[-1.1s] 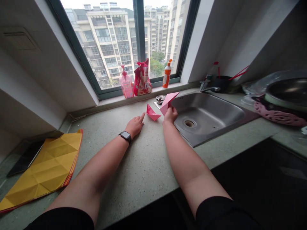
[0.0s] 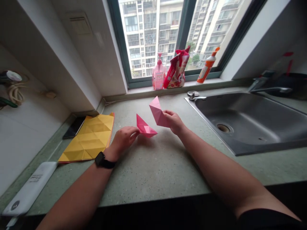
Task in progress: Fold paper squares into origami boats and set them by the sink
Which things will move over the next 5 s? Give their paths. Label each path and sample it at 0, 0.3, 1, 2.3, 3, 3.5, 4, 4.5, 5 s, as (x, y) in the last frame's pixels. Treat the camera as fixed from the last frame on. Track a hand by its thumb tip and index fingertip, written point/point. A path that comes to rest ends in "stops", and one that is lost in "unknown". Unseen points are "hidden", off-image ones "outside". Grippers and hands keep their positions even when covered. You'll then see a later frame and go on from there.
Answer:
pink origami boat: (158, 113) (153, 121) (154, 127) (154, 129) (154, 129) (156, 126) (156, 127) (155, 128) (152, 131)
pink origami boat: (145, 128) (146, 134) (147, 136) (148, 136) (148, 137) (148, 137) (148, 137) (148, 137) (150, 141)
left hand: (138, 133)/(140, 134) (141, 135)/(142, 136) stops
right hand: (160, 113)/(161, 116) (153, 119)/(158, 123) (152, 122)/(156, 126) (152, 125)/(157, 129) (151, 125)/(157, 128) (153, 123)/(159, 126) (153, 123)/(158, 127) (152, 124)/(157, 128) (151, 129)/(158, 132)

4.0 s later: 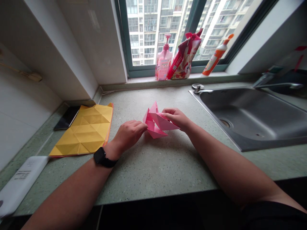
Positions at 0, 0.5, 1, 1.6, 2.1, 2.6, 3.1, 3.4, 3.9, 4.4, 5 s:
pink origami boat: (162, 119) (161, 121) (157, 124) (155, 127) (151, 127) (145, 119) (179, 92) (181, 96) (179, 98) stops
pink origami boat: (153, 130) (154, 131) (156, 135) (157, 138) (154, 136) (147, 126) (179, 98) (180, 102) (178, 103) hidden hidden
left hand: (147, 129)/(146, 130) (147, 130)/(146, 130) (147, 130)/(146, 132) (147, 135)/(152, 130) (145, 135)/(147, 136) (141, 127)/(143, 125) (140, 125)/(141, 115) (140, 126)/(142, 117) (140, 127)/(143, 118) (131, 121)/(131, 118) (103, 143)/(99, 137)
right hand: (159, 116)/(163, 120) (158, 117)/(163, 121) (156, 122)/(162, 126) (152, 126)/(161, 130) (151, 129)/(159, 132) (152, 131)/(149, 121) (184, 101)/(181, 101) (183, 103)/(183, 104) (178, 103)/(179, 101) (158, 122)/(154, 122) (157, 121)/(154, 121)

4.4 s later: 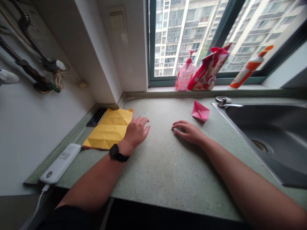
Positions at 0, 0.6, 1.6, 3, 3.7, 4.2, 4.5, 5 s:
golden yellow paper sheet: (108, 128) (108, 128) (114, 126) (164, 135) (164, 140) (166, 137) (165, 138) (167, 136)
left hand: (149, 126)/(149, 124) (124, 142)/(121, 137) (106, 114)/(106, 114) (183, 175)/(194, 167) (186, 186)/(196, 168) (185, 182)/(195, 170) stops
right hand: (175, 132)/(171, 131) (174, 131)/(171, 130) (173, 131)/(170, 130) (168, 138)/(163, 138) (148, 128)/(143, 118) (160, 120)/(154, 114) (163, 136)/(157, 125) (174, 107)/(175, 100)

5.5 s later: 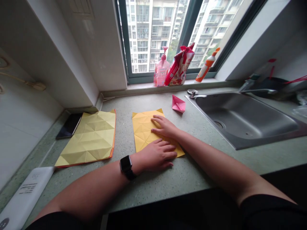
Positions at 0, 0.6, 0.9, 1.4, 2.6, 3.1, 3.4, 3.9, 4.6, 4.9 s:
golden yellow paper sheet: (150, 131) (152, 133) (151, 135) (145, 136) (147, 117) (147, 131) (150, 129) (149, 128) (145, 126) (145, 126)
left hand: (174, 166)/(177, 158) (177, 159)/(169, 151) (178, 158)/(174, 154) (154, 166)/(151, 160) (138, 130)/(133, 125) (129, 122)/(125, 118) (142, 132)/(143, 124) (146, 141)/(148, 133) (147, 141)/(151, 143) (146, 142)/(151, 146)
right hand: (151, 131)/(149, 120) (158, 117)/(154, 114) (160, 113)/(154, 113) (154, 122)/(148, 120) (159, 121)/(156, 120) (157, 122)/(157, 122) (158, 122)/(158, 120) (161, 120)/(159, 112) (149, 138)/(147, 133) (149, 139)/(146, 133)

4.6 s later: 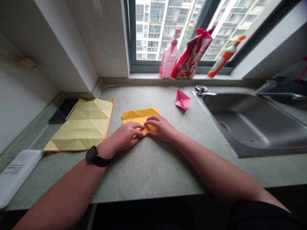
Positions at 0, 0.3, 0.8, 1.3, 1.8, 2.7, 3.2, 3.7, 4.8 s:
left hand: (142, 136)/(146, 139) (141, 137)/(146, 141) (130, 139)/(135, 141) (119, 120)/(125, 122) (142, 133)/(144, 122) (132, 135)/(136, 122) (140, 139)/(144, 123) (139, 135)/(142, 129) (143, 132)/(142, 127)
right hand: (146, 133)/(144, 127) (145, 134)/(143, 127) (145, 134)/(143, 127) (146, 134)/(143, 126) (145, 134)/(143, 125) (158, 134)/(153, 117) (160, 133)/(155, 114) (157, 125)/(155, 111) (153, 125)/(151, 125)

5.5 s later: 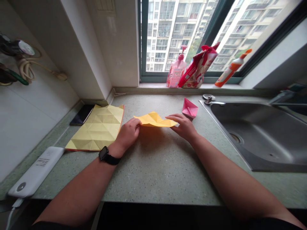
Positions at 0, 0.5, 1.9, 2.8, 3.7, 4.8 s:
golden yellow paper sheet: (154, 121) (154, 122) (153, 127) stops
left hand: (138, 126)/(141, 128) (140, 130)/(143, 132) (150, 142)/(156, 141) (157, 147)/(160, 139) unknown
right hand: (169, 124)/(164, 119) (166, 127)/(163, 127) (164, 130)/(156, 126) (159, 135)/(156, 124) (162, 135)/(159, 125) (164, 136)/(163, 121)

